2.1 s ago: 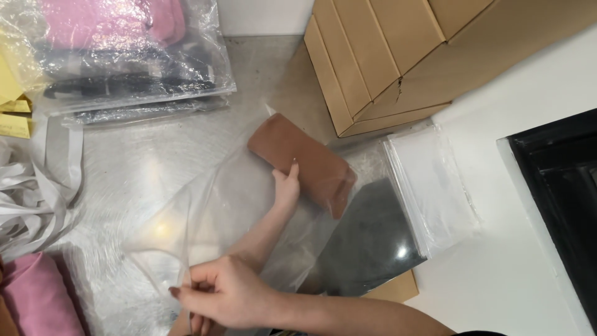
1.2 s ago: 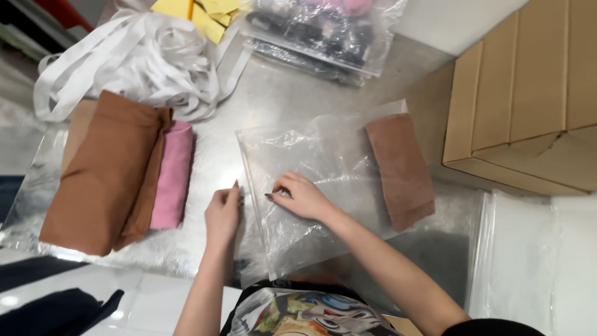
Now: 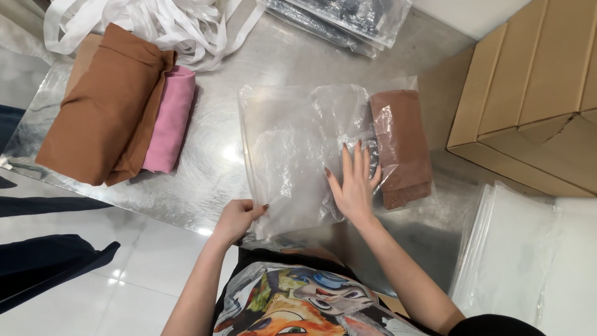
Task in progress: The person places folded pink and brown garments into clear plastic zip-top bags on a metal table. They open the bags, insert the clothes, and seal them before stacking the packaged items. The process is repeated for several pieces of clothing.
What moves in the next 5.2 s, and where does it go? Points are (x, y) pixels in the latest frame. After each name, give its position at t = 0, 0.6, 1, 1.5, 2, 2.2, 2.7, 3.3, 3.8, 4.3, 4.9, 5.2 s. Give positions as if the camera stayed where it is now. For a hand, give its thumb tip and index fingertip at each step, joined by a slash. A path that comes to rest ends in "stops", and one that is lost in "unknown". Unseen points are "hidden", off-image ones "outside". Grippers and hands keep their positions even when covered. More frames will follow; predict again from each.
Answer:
folded reddish-brown garment: (401, 147) (401, 147) (401, 147) (401, 147) (401, 147) (392, 142) (392, 155) (384, 152) (370, 161) (380, 160) (370, 163) (358, 161)
clear plastic zip-top bag: (328, 159) (321, 160) (322, 160) (318, 161) (361, 135) (389, 147) (387, 160) (384, 161) (362, 170) (365, 163) (363, 173) (352, 170)
left hand: (267, 209)/(262, 216) (266, 192)/(263, 199) (264, 176)/(262, 188) (267, 148)/(266, 162) (423, 118)/(417, 131) (463, 137)/(449, 142) (444, 105)/(439, 97) (391, 88)/(378, 90) (327, 157)/(314, 168) (369, 156)/(366, 129) (332, 138)/(315, 137) (315, 130)/(314, 135)
right hand: (328, 172)/(344, 147) (331, 144)/(349, 118) (309, 116)/(330, 92) (322, 149)/(332, 124) (435, 159)/(419, 145) (490, 182)/(464, 172) (453, 205)/(449, 203) (406, 216)/(403, 215) (433, 210)/(428, 211) (419, 181)/(434, 168) (417, 177)/(423, 187) (416, 184)/(412, 183)

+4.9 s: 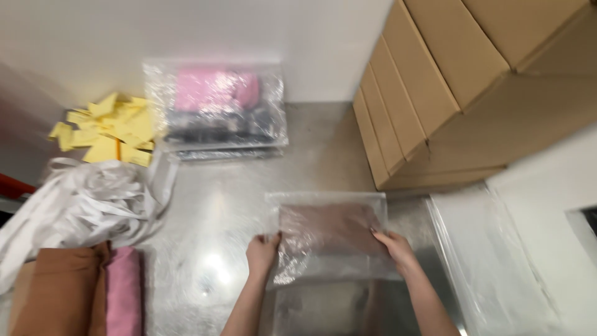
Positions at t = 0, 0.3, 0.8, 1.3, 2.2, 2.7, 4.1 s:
folded reddish-brown garment: (329, 229) (316, 234) (233, 88) (221, 81) (221, 93) (229, 98) (229, 98)
clear plastic zip-top bag: (331, 237) (317, 241) (239, 94) (222, 88) (225, 108) (228, 103) (228, 103)
left hand: (279, 234)/(266, 238) (256, 242)/(258, 246) (150, 103)/(153, 105) (188, 72)/(176, 48) (200, 84)/(191, 76) (213, 98)/(199, 82) (335, 255)/(330, 232)
right hand: (364, 231)/(377, 232) (368, 235)/(366, 234) (292, 90)/(295, 83) (257, 81)/(267, 48) (241, 85)/(247, 75) (298, 158)/(294, 154) (469, 280)/(465, 272)

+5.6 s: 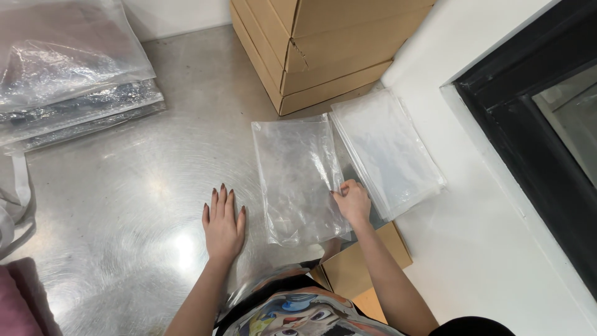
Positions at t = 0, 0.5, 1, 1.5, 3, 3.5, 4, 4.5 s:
clear plastic zip-top bag: (298, 180) (314, 180) (355, 151) (242, 220) (212, 229) (216, 218) (209, 221) (178, 222)
left hand: (244, 209)/(233, 192) (243, 210)/(232, 193) (234, 197)/(231, 193) (217, 195)/(217, 205) (129, 249)/(144, 249) (148, 230)/(165, 229) (151, 239)/(165, 240) (122, 239)/(132, 248)
right hand: (335, 195)/(341, 191) (358, 170)/(354, 171) (353, 164)/(342, 161) (260, 221)/(261, 225) (296, 175)/(301, 162) (242, 186)/(240, 172) (154, 256)/(173, 252) (153, 197)/(160, 207)

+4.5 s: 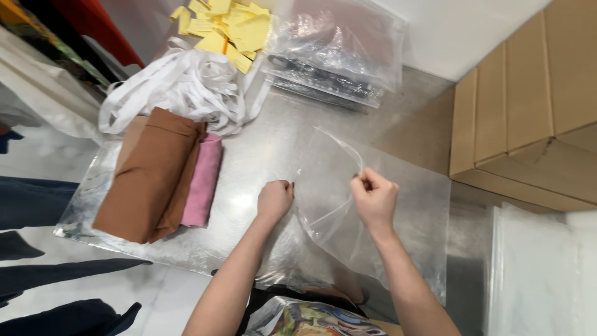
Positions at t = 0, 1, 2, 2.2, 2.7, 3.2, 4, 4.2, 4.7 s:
folded rust-brown garment: (152, 175) (165, 181) (206, 186) (254, 194) (278, 200) (267, 194) (278, 199) (280, 200) (279, 204)
left hand: (291, 185)/(289, 195) (176, 165)/(134, 157) (220, 165)/(205, 146) (277, 170)/(267, 159) (304, 178)/(291, 171) (288, 169)/(274, 163) (303, 206)/(291, 191) (303, 203)/(287, 188) (295, 202)/(278, 181)
right hand: (359, 180)/(360, 191) (311, 185)/(319, 197) (319, 187)/(328, 195) (324, 189)/(326, 196) (335, 187)/(335, 195) (340, 184)/(340, 194) (338, 190)/(337, 199) (335, 193)/(336, 201) (331, 195)/(332, 203)

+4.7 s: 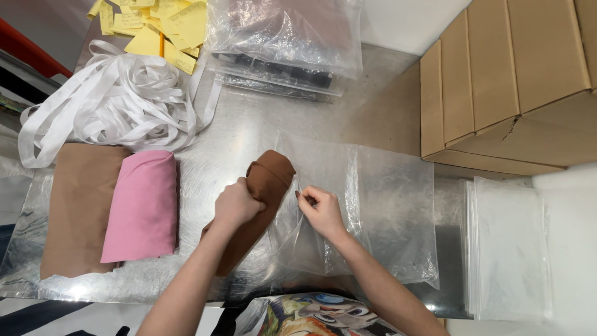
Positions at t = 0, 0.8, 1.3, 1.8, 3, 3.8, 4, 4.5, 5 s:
clear plastic zip-top bag: (355, 209) (358, 209) (362, 199) (364, 200) (367, 205) (363, 210) (367, 207) (361, 207) (333, 199)
folded rust-brown garment: (250, 210) (256, 214) (298, 192) (306, 193) (324, 189) (354, 197) (355, 194) (353, 198) (322, 194)
left hand: (264, 209)/(243, 188) (282, 203)/(274, 195) (327, 167)/(316, 166) (306, 221)/(280, 197) (319, 201)/(305, 192) (352, 223)/(341, 215) (326, 203)/(322, 202) (323, 141)/(304, 125) (258, 173)/(247, 181)
right hand: (301, 197)/(303, 206) (311, 196)/(314, 204) (294, 207)/(300, 217) (299, 242)/(317, 250) (320, 253)/(330, 269) (287, 255)/(302, 267) (318, 263)/(327, 278) (374, 255)/(356, 257) (350, 241)/(351, 248)

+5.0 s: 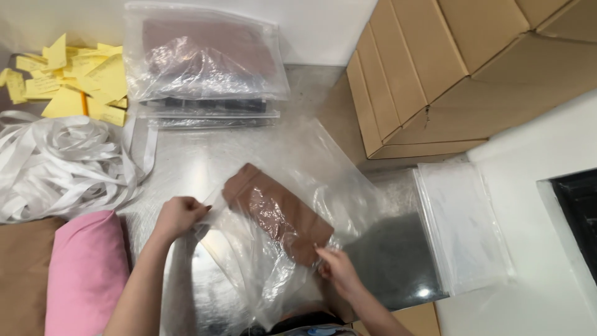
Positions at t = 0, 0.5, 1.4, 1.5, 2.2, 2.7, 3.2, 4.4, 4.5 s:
clear plastic zip-top bag: (291, 215) (320, 188) (325, 193) (325, 193) (316, 207) (315, 212) (305, 202) (290, 209) (291, 211)
folded rust-brown garment: (278, 213) (311, 189) (316, 197) (316, 197) (307, 187) (307, 179) (284, 160) (263, 144) (265, 147)
left hand: (209, 207)/(200, 218) (275, 241)/(276, 245) (278, 261)/(272, 250) (276, 259)/(261, 244) (288, 306)/(286, 313) (289, 307)/(281, 316) (279, 309)/(274, 316) (273, 314)/(265, 321) (278, 324)/(264, 332)
right hand: (317, 251)/(319, 257) (364, 173)/(364, 176) (318, 270)/(317, 248) (312, 254)/(313, 239) (294, 199)/(292, 203) (337, 190)/(338, 191) (308, 159)/(308, 159) (256, 166)/(255, 167) (276, 184)/(274, 183)

